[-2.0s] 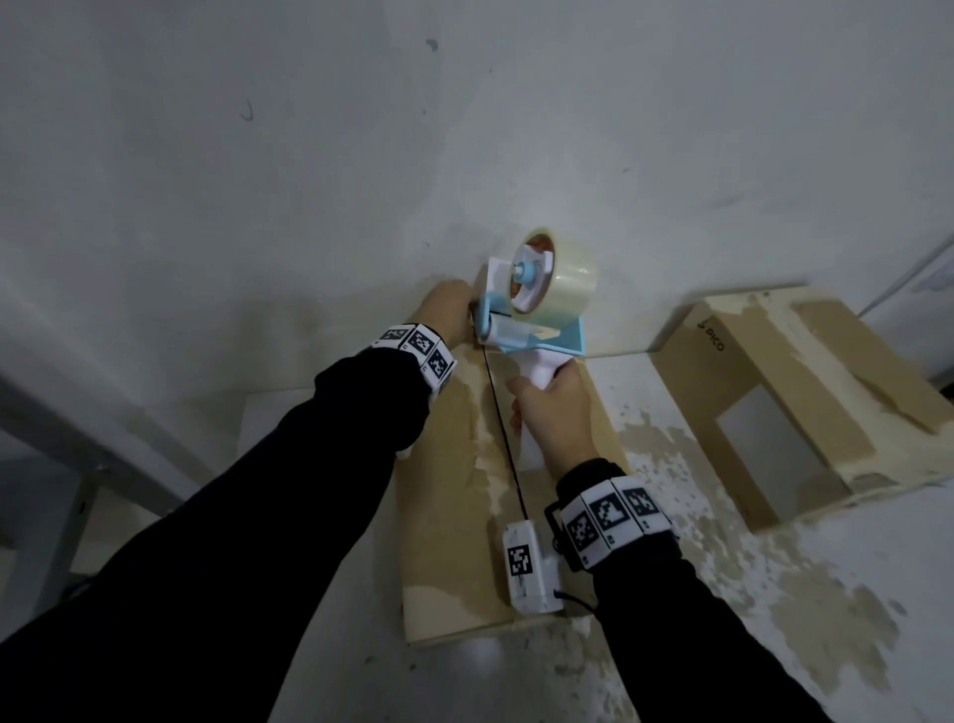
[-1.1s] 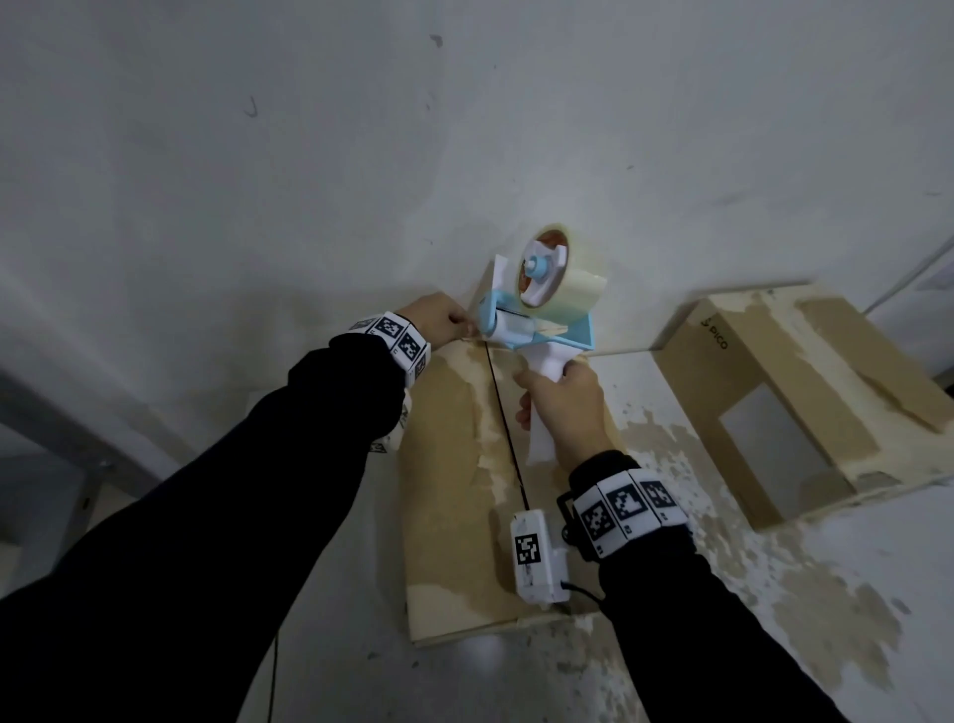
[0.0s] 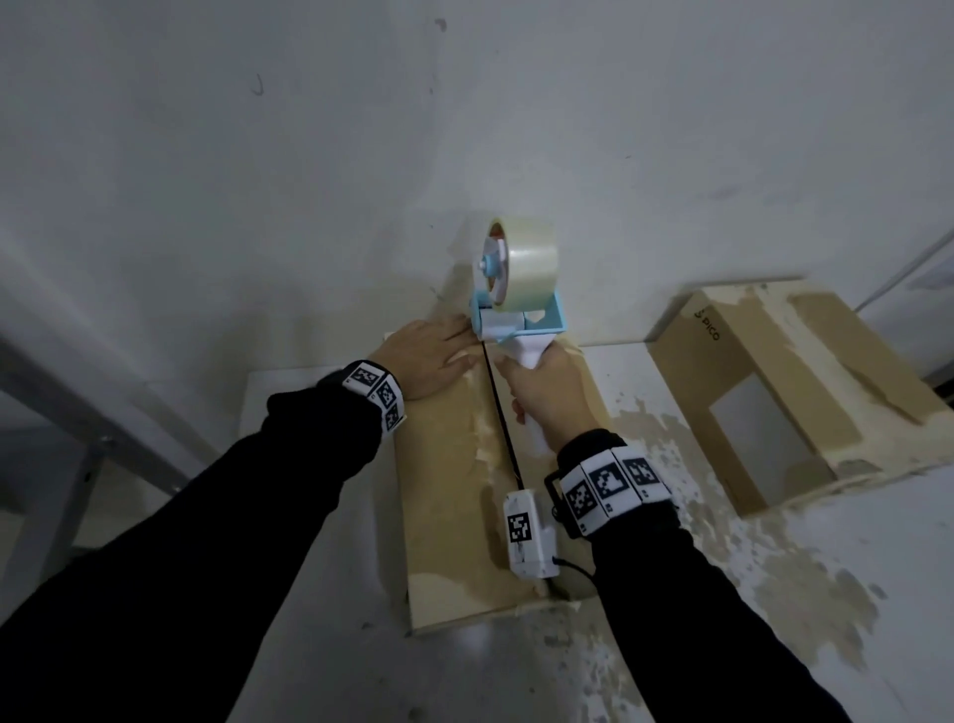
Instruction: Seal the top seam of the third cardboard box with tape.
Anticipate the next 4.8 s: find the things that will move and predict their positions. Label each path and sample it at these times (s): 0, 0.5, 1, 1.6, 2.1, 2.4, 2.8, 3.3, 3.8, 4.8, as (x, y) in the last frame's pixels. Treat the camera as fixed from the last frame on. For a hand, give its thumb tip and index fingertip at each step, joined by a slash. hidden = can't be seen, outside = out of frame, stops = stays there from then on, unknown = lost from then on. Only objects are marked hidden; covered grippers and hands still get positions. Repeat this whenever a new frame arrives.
blue and white tape dispenser: (519, 306) (524, 323) (538, 359) (548, 361) (555, 407) (579, 482) (593, 522) (612, 529) (601, 543) (629, 556)
left hand: (477, 357)/(488, 328) (469, 350)/(482, 324) (471, 349)/(481, 320) (487, 383)/(504, 351) (482, 374)/(500, 359) (491, 378)/(504, 356) (508, 404)/(507, 359) (524, 508)/(532, 477) (545, 609)/(536, 478) (512, 519)/(545, 479)
right hand: (502, 355)/(513, 357) (502, 388)/(509, 376) (516, 433)/(518, 426) (522, 429)/(525, 425) (540, 482)/(544, 496) (558, 577)/(569, 594) (572, 612)/(573, 617) (582, 613)/(583, 627) (581, 625)/(579, 618) (588, 634)/(595, 664)

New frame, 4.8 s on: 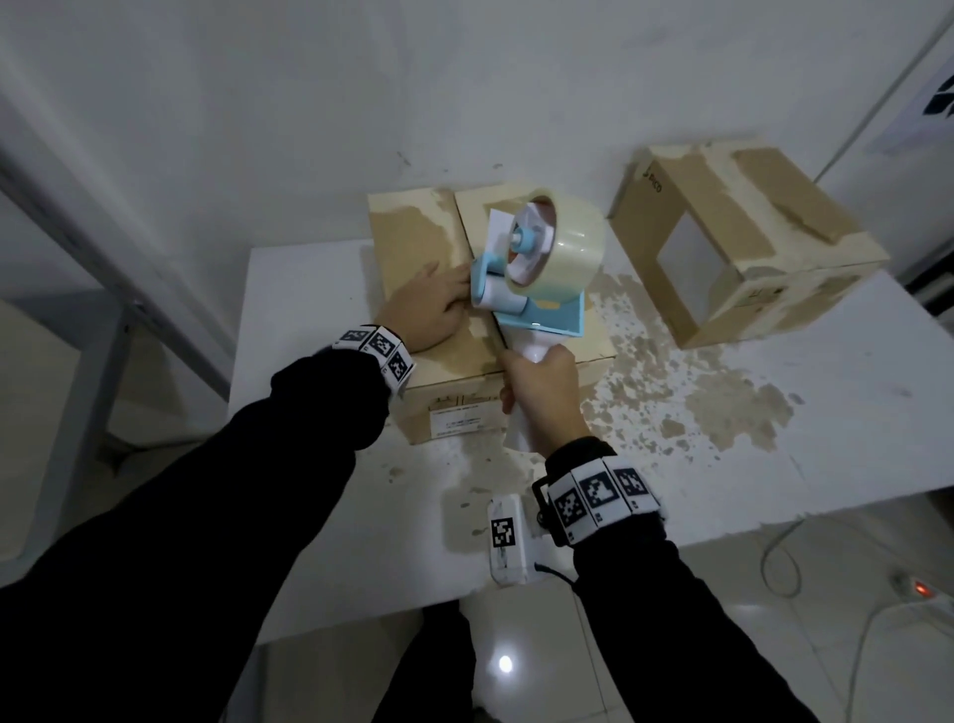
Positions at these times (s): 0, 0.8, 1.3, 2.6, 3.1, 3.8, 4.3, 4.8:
blue and white tape dispenser: (534, 291) (530, 308) (571, 396) (580, 443) (585, 491) (568, 492) (714, 415) (658, 331)
left hand: (458, 303)/(488, 279) (470, 309)/(480, 298) (477, 308)/(486, 290) (496, 396)/(512, 333) (501, 387)/(522, 334) (490, 390)/(511, 322) (498, 388)/(511, 312) (497, 384)/(510, 315)
right hand: (508, 358)/(509, 370) (510, 377)/(514, 380) (547, 462)/(549, 463) (545, 469)/(548, 475) (561, 535)/(563, 546) (587, 548)/(592, 545) (656, 473)/(672, 474) (626, 391)/(631, 402)

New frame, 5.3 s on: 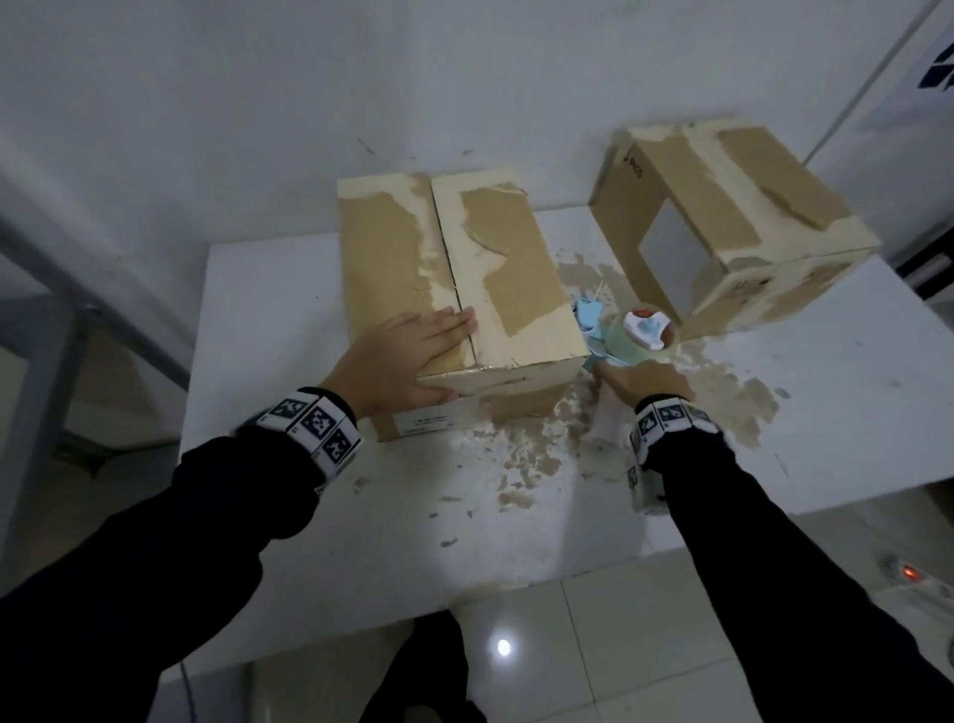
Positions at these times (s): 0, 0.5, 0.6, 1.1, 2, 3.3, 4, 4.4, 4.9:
left hand: (461, 393)/(474, 315) (429, 248)/(423, 204) (412, 226)/(396, 185) (415, 240)/(398, 208) (414, 239)/(398, 206) (455, 388)/(437, 360) (459, 408)/(440, 374) stops
right hand: (595, 355)/(639, 351) (471, 186)/(482, 179) (439, 180)/(443, 164) (397, 171)/(423, 184) (414, 240)/(431, 211) (467, 385)/(471, 356) (479, 391)/(460, 336) (616, 367)/(667, 364) (608, 371)/(624, 378)

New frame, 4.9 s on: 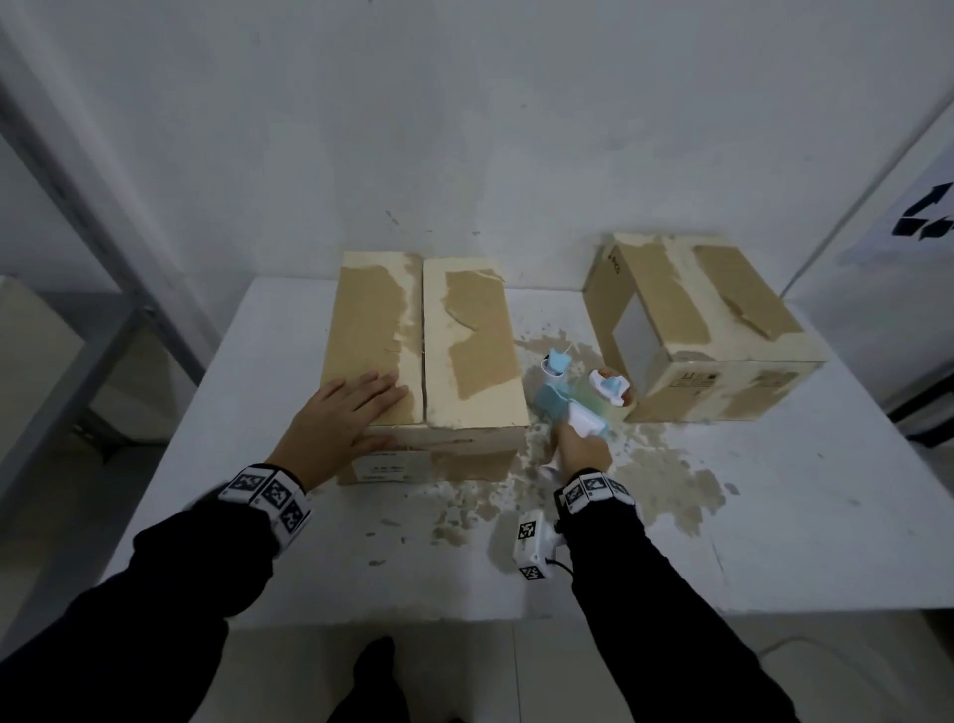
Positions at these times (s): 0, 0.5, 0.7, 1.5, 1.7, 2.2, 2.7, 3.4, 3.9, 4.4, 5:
blue and white tape dispenser: (578, 400) (595, 238) (557, 196) (483, 196) (439, 177) (370, 173) (374, 187) (376, 202) (376, 201) (378, 209) (388, 215)
left hand: (397, 431)/(395, 401) (412, 352)/(413, 344) (411, 237)/(438, 265) (394, 236)/(401, 227) (367, 220)/(376, 218) (343, 228)/(343, 224) (339, 243)/(336, 241) (350, 255)/(315, 238) (351, 257)/(343, 257) (361, 252)/(360, 250) (351, 256)/(355, 263)
right hand: (553, 432)/(574, 444) (558, 321)/(568, 318) (524, 296)/(536, 292) (473, 297)/(485, 270) (445, 270)/(459, 242) (387, 220)/(403, 219) (393, 215)/(408, 217) (397, 226)/(413, 228) (396, 225)/(411, 227) (396, 228)/(411, 229) (417, 240)/(426, 236)

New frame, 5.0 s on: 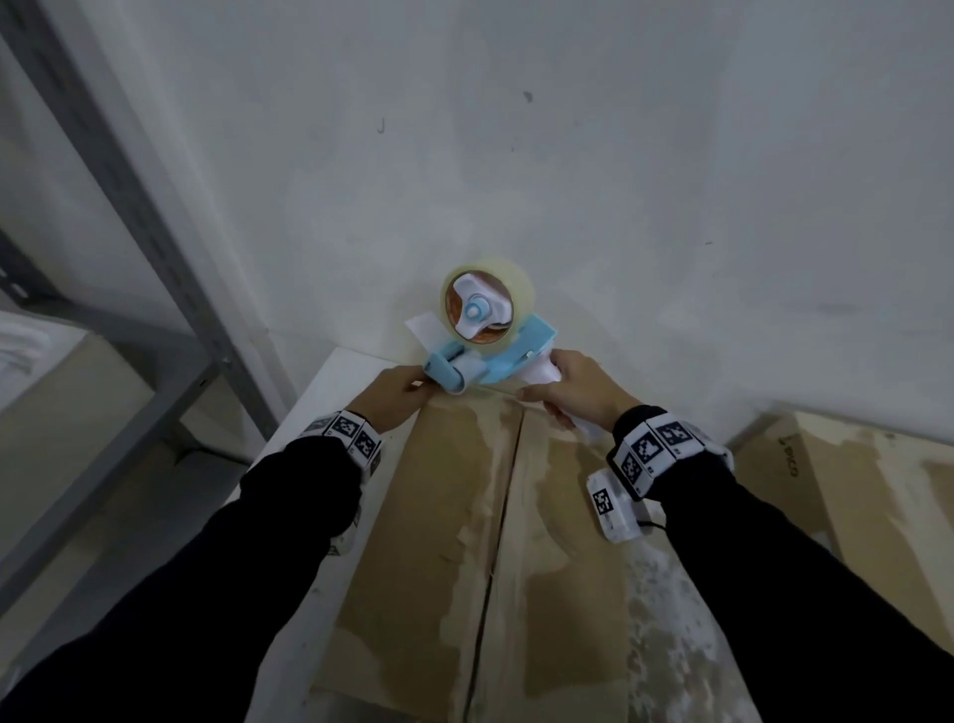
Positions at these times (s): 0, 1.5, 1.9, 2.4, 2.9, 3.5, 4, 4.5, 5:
blue and white tape dispenser: (487, 341) (583, 368) (591, 369) (619, 382) (721, 410) (708, 437) (708, 439) (725, 458) (726, 472)
worn cardboard box: (492, 559) (464, 556) (468, 554) (465, 555) (465, 549) (476, 542) (454, 534) (460, 518) (459, 517)
left hand: (432, 382)/(436, 384) (518, 424)/(512, 380) (543, 453)/(515, 389) (544, 454)/(523, 391) (551, 455)/(532, 391) (573, 449)/(556, 373) (630, 523)/(603, 429) (622, 522)/(616, 433) (622, 524)/(617, 426)
right hand: (516, 391)/(529, 380) (600, 435)/(600, 420) (596, 428)/(622, 433) (655, 444)/(660, 444) (752, 482)/(772, 476) (742, 502)/(751, 494) (734, 512)/(745, 510) (756, 527)/(767, 526) (723, 555)/(742, 552)

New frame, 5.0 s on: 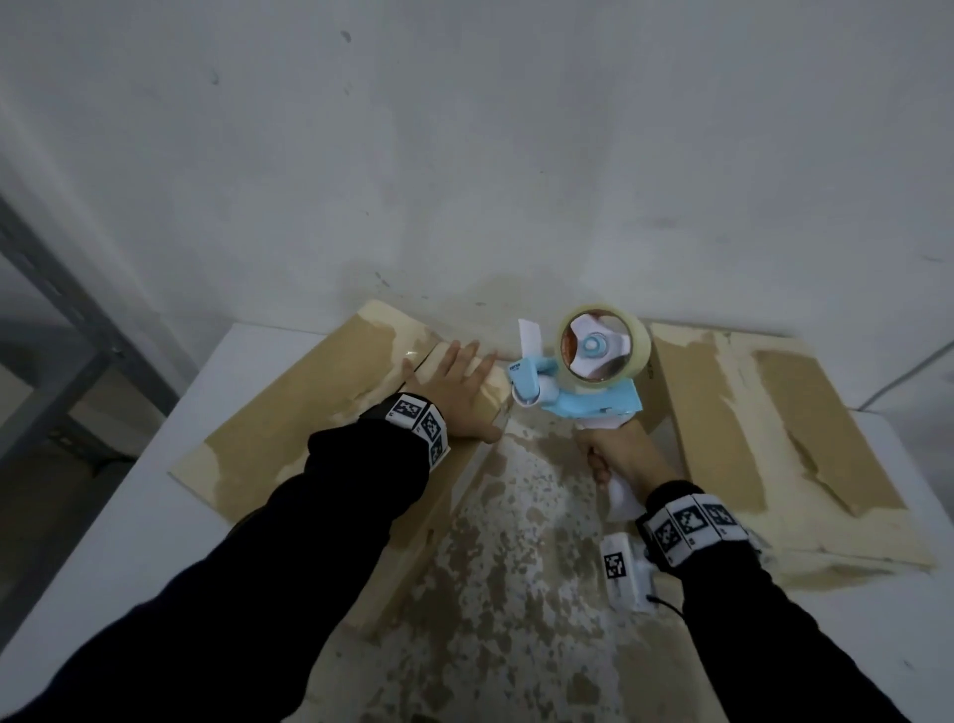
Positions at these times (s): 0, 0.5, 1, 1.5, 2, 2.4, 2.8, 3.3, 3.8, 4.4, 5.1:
blue and white tape dispenser: (583, 374) (583, 375) (581, 380) (600, 427) (591, 427) (585, 416) (567, 454) (581, 452) (549, 495) (536, 495) (543, 459)
worn cardboard box: (358, 455) (360, 445) (358, 443) (360, 432) (360, 431) (358, 430) (357, 426) (357, 434) (366, 441) (361, 451) (368, 476)
left hand: (501, 433)/(493, 351) (500, 435)/(498, 354) (499, 438)/(499, 356) (487, 445)/(506, 365) (486, 444)/(505, 364) (487, 446)/(501, 365) (483, 441)/(477, 346) (488, 418)/(471, 332) (305, 434)/(301, 375) (274, 441)/(292, 406) (347, 333)/(354, 304)
right hand: (588, 446)/(598, 438) (600, 445)/(605, 436) (600, 447)/(609, 442) (601, 490)/(616, 499) (586, 504)/(597, 495) (598, 470)/(604, 472) (618, 495)/(626, 499) (612, 518)/(618, 512) (534, 549)/(541, 557) (528, 505)/(567, 486) (358, 326)/(372, 315)

